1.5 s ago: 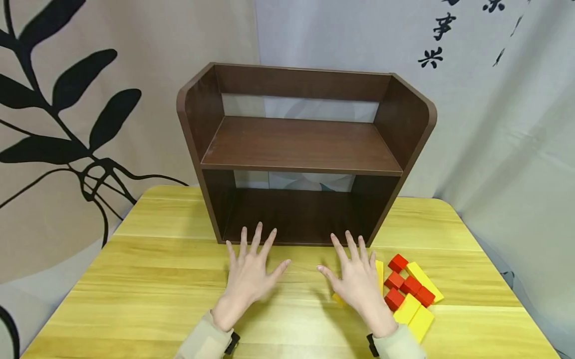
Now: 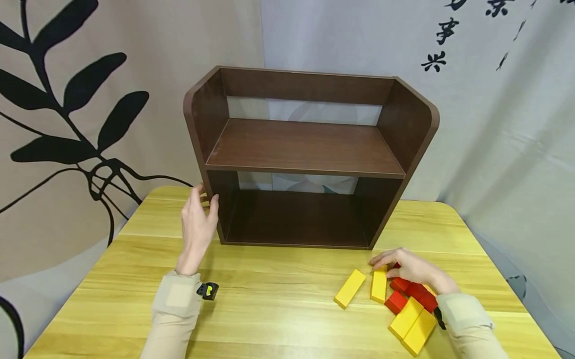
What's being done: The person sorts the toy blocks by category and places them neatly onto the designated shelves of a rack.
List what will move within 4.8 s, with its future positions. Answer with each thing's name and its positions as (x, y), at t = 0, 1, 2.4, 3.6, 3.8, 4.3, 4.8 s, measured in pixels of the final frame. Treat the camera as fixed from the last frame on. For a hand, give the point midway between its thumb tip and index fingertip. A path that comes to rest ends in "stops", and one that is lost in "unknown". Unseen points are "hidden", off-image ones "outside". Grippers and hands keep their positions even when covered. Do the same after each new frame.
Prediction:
yellow rectangular block: (379, 284) (376, 264) (331, 182) (278, 153) (273, 153) (264, 154) (254, 150)
right hand: (372, 272) (377, 262) (335, 188) (278, 158) (271, 161) (263, 172) (249, 169)

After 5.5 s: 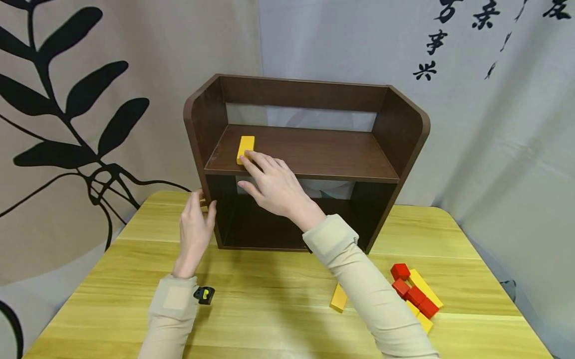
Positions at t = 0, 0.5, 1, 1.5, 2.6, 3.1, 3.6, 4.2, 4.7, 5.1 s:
yellow rectangular block: (339, 297) (339, 297) (339, 297) (339, 297) (342, 288) (336, 275) (324, 242) (307, 200) (294, 170) (292, 162)
right hand: (235, 171) (243, 179) (280, 216) (323, 255) (341, 279) (337, 267) (329, 241) (315, 206) (302, 178) (296, 168)

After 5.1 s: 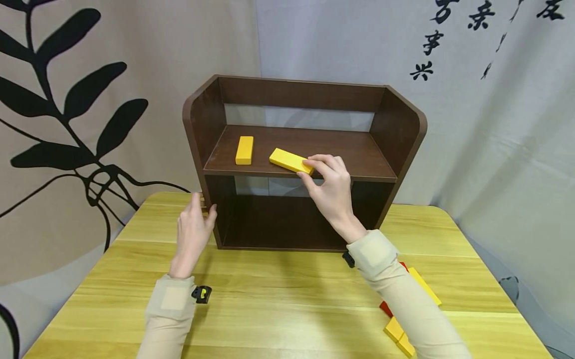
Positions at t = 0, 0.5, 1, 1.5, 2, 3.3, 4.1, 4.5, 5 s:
yellow rectangular block: (291, 162) (284, 159) (282, 157) (279, 152) stops
right hand: (295, 168) (288, 166) (285, 171) (276, 171) (267, 172) (304, 206) (373, 245) (397, 257) (405, 269)

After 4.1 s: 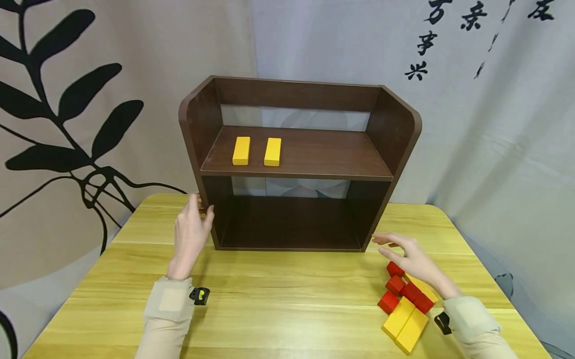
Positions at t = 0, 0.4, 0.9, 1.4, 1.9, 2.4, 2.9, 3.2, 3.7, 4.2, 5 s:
yellow rectangular block: (423, 288) (423, 288) (421, 285) (419, 278) (412, 270) (412, 272) (412, 268) (414, 261) (409, 237) (400, 216) (358, 180)
right hand: (370, 244) (394, 256) (402, 267) (404, 264) (410, 259) (409, 268) (412, 268) (413, 260) (408, 239) (404, 221) (361, 187)

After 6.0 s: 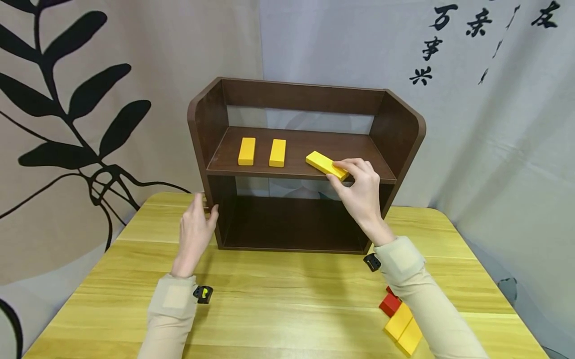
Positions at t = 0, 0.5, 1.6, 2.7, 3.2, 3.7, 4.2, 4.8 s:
yellow rectangular block: (327, 166) (323, 165) (302, 156) stops
right hand: (326, 169) (324, 172) (297, 177) (314, 195) (356, 237) (385, 271) (395, 296) (397, 308)

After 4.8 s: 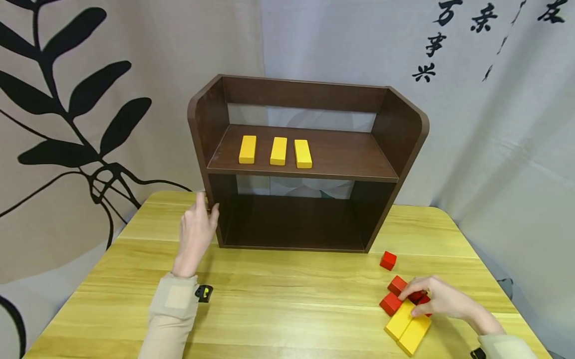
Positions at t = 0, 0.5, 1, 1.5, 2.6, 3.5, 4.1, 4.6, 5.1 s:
yellow rectangular block: (401, 320) (390, 299) (390, 297) (388, 279) (369, 223) (354, 175) (345, 165) (342, 165) (339, 164)
right hand: (399, 307) (391, 299) (390, 297) (387, 280) (371, 228) (354, 180) (344, 170) (341, 170) (340, 180)

